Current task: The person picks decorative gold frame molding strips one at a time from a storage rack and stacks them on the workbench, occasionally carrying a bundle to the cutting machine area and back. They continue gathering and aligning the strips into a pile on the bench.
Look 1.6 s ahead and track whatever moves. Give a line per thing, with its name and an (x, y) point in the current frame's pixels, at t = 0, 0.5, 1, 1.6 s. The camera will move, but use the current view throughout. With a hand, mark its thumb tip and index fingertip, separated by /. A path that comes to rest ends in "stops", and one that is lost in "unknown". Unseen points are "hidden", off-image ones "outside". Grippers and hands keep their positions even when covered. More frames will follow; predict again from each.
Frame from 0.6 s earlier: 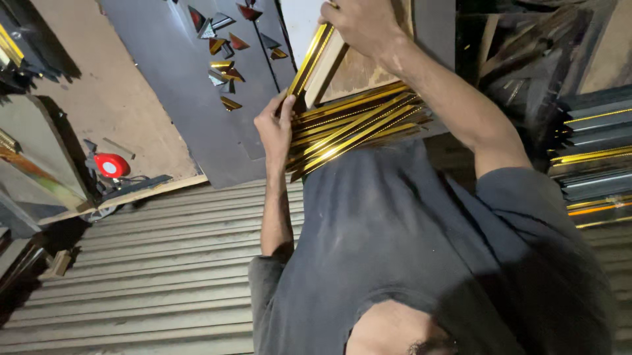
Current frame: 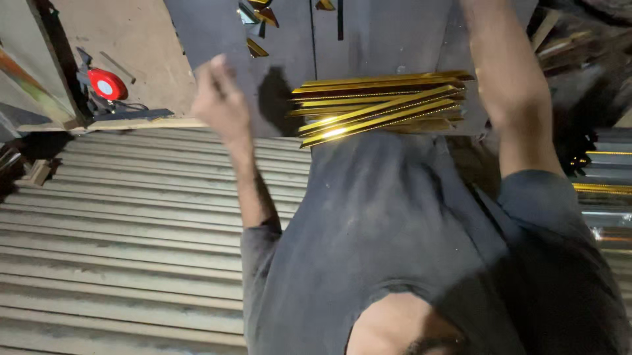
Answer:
single gold molding strip: (375, 4) outside hidden hidden
bundle of gold molding strips: (380, 106) (380, 106) (395, 113) (356, 96)
left hand: (230, 63)/(234, 60) (336, 94)/(324, 68) (336, 107)/(343, 65) (323, 112)/(325, 69)

